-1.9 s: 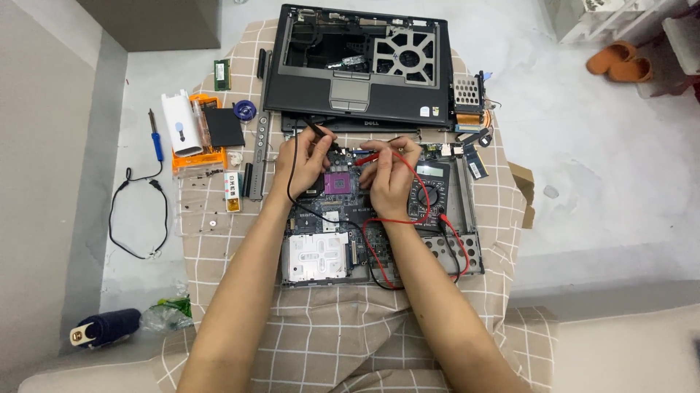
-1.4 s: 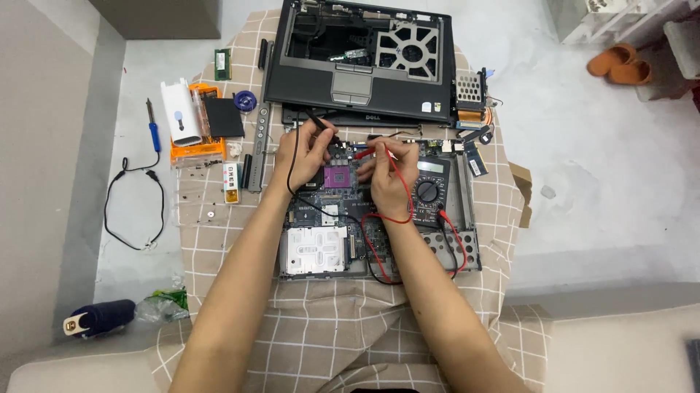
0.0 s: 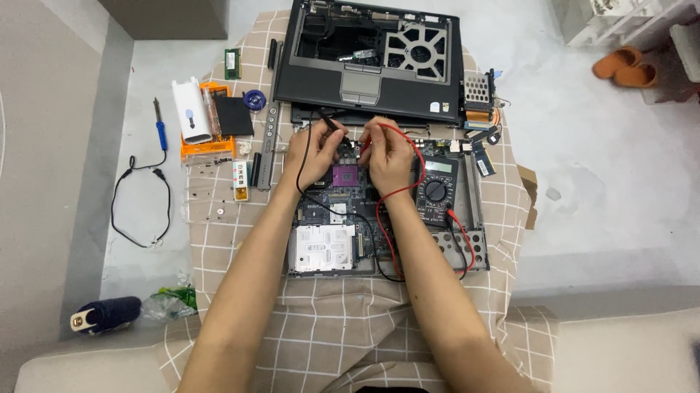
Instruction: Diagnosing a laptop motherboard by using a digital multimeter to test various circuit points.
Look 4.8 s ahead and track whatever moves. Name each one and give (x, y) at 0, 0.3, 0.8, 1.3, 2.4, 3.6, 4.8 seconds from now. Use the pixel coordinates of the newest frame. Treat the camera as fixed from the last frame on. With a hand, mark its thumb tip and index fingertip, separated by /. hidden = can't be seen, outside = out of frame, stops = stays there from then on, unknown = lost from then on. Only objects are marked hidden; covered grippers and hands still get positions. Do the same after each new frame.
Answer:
black multimeter probe: (334, 127) (332, 126) (336, 128) (336, 125) (335, 124) (340, 128) (318, 121)
left hand: (340, 131)/(344, 130) (341, 129)/(344, 129) (343, 132)/(346, 128) (343, 132)/(347, 126) (343, 132)/(346, 127) (345, 134)/(350, 129) (326, 121)/(330, 125)
right hand: (378, 123)/(367, 128) (395, 125)/(379, 125) (399, 122)/(384, 123) (399, 120)/(386, 124) (399, 121)/(384, 123) (400, 119)/(385, 125) (388, 123)/(379, 122)

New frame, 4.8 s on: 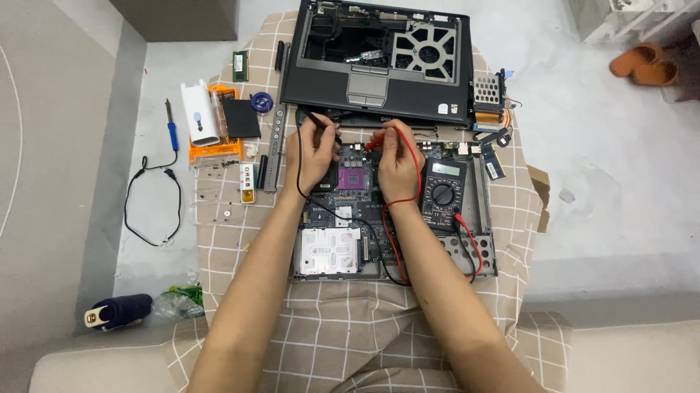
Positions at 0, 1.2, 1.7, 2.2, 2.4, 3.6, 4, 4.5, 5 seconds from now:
black multimeter probe: (322, 126) (323, 129) (329, 127) (328, 129) (327, 128) (342, 170) stops
red multimeter probe: (375, 141) (364, 143) (364, 142) (365, 143) (370, 150) (377, 171) (376, 173) (377, 181) (383, 178)
left hand: (330, 126)/(334, 129) (330, 131)/(332, 127) (338, 130)/(339, 127) (338, 130)/(340, 127) (338, 131)/(339, 128) (356, 175)/(346, 167) (357, 176)/(344, 168) (355, 173)/(343, 169) (351, 172)/(340, 168)
right hand: (392, 127)/(383, 126) (382, 133)/(371, 133) (380, 135)/(369, 134) (381, 135)/(368, 134) (390, 138)/(377, 137) (390, 151)/(379, 157) (390, 153)/(381, 159) (389, 165)/(378, 170) (396, 164)/(383, 171)

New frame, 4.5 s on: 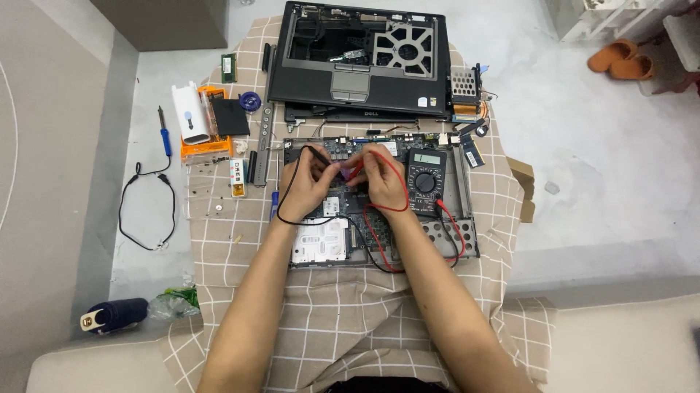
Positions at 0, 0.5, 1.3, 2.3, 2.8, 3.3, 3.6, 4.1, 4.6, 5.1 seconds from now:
black multimeter probe: (325, 160) (321, 160) (322, 160) hidden hidden hidden (339, 163) (328, 155) stops
red multimeter probe: (358, 167) (364, 165) (368, 167) (463, 148) (459, 142) (456, 140) (399, 153) (374, 158) stops
left hand: (337, 161)/(326, 158) (334, 160)/(323, 157) (335, 161)/(324, 159) (356, 161)/(360, 154) (428, 187)/(425, 178) (426, 181)/(428, 176) (335, 131)/(354, 142) (340, 143)/(340, 156) stops
right hand: (367, 151)/(358, 157) (375, 151)/(364, 159) (381, 152)/(371, 162) (501, 134)/(487, 140) (486, 139)/(479, 138) (488, 135)/(476, 136) (429, 132)/(414, 142) (382, 143)/(364, 152) (383, 142)/(366, 153) (382, 147)/(368, 161)

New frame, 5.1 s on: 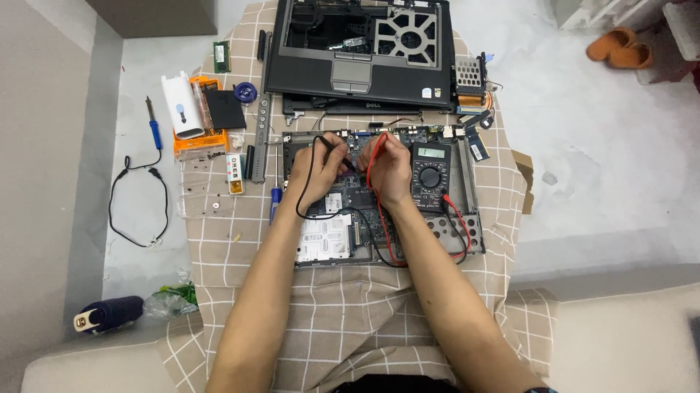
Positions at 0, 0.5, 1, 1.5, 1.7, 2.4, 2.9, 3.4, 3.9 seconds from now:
black multimeter probe: (334, 151) (335, 151) (335, 151) (336, 152) (336, 152) (334, 176) (332, 183) (330, 179) (332, 172)
red multimeter probe: (376, 148) (385, 160) (380, 157) (378, 159) (378, 160) (377, 177) (380, 159) stops
left hand: (346, 143)/(347, 154) (343, 140)/(346, 150) (344, 143)/(347, 153) (345, 144)/(349, 153) (347, 144)/(349, 154) (348, 179)/(349, 171) (344, 184)/(351, 177) (342, 180)/(347, 172) (338, 173)/(347, 169)
right hand: (388, 142)/(373, 157) (413, 142)/(399, 157) (408, 142)/(394, 158) (408, 144)/(393, 157) (408, 143)/(393, 157) (390, 154)/(374, 167) (406, 148)/(387, 157) (411, 146)/(394, 152) (411, 146)/(394, 154)

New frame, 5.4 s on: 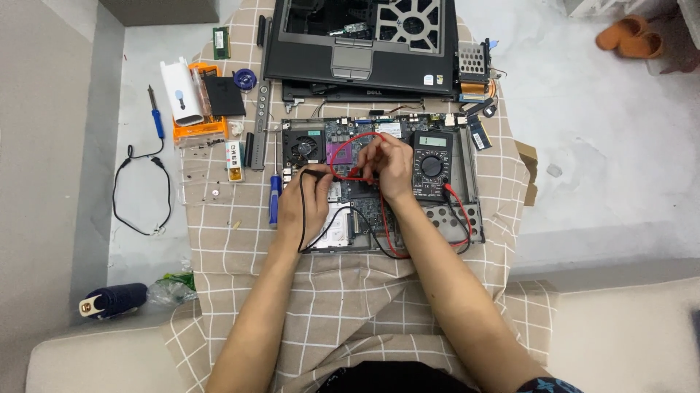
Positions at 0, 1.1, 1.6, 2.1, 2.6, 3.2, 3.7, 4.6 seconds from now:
black multimeter probe: (320, 175) (323, 163) hidden hidden hidden (351, 178) (347, 211) (316, 255)
red multimeter probe: (370, 169) (370, 170) (480, 125) (473, 123) (471, 122) (386, 155) (389, 185) (420, 194)
left hand: (329, 174)/(331, 174) (338, 159)/(336, 161) (431, 170)/(434, 158) (437, 168)/(438, 160) (432, 167)/(437, 159) (373, 168)/(379, 150) (370, 202)/(370, 184) (360, 208)/(361, 208)
right hand: (382, 144)/(370, 158) (386, 148)/(371, 163) (508, 136)/(498, 133) (502, 132)/(490, 126) (500, 128)/(487, 124) (438, 137)/(408, 123) (435, 177)/(442, 171) (511, 172)/(501, 166)

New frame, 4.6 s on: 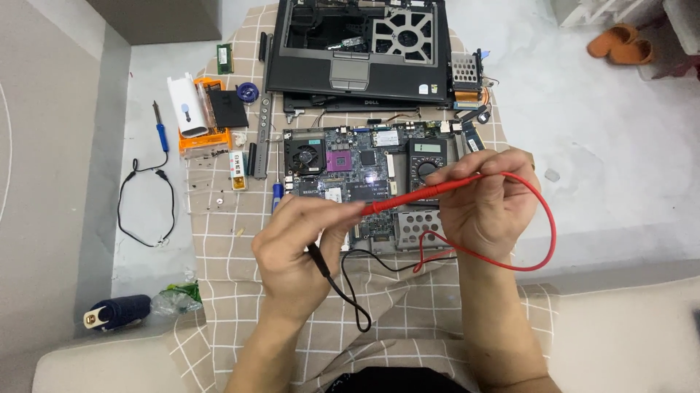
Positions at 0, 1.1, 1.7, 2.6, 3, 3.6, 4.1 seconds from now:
black multimeter probe: (316, 255) (314, 221) (321, 191) (318, 168) (315, 158) stops
red multimeter probe: (413, 196) (386, 181) (364, 162) (357, 161) stops
left hand: (357, 210)/(358, 209) (350, 193)/(354, 184) (348, 177)/(347, 166) (337, 163)/(336, 163) (331, 159)/(327, 160) stops
right hand: (499, 174)/(490, 169) (454, 160)/(423, 165) (402, 134)/(372, 148) (374, 139)/(359, 149) (372, 139)/(358, 149) (378, 136)/(362, 146) (382, 136)/(365, 144)

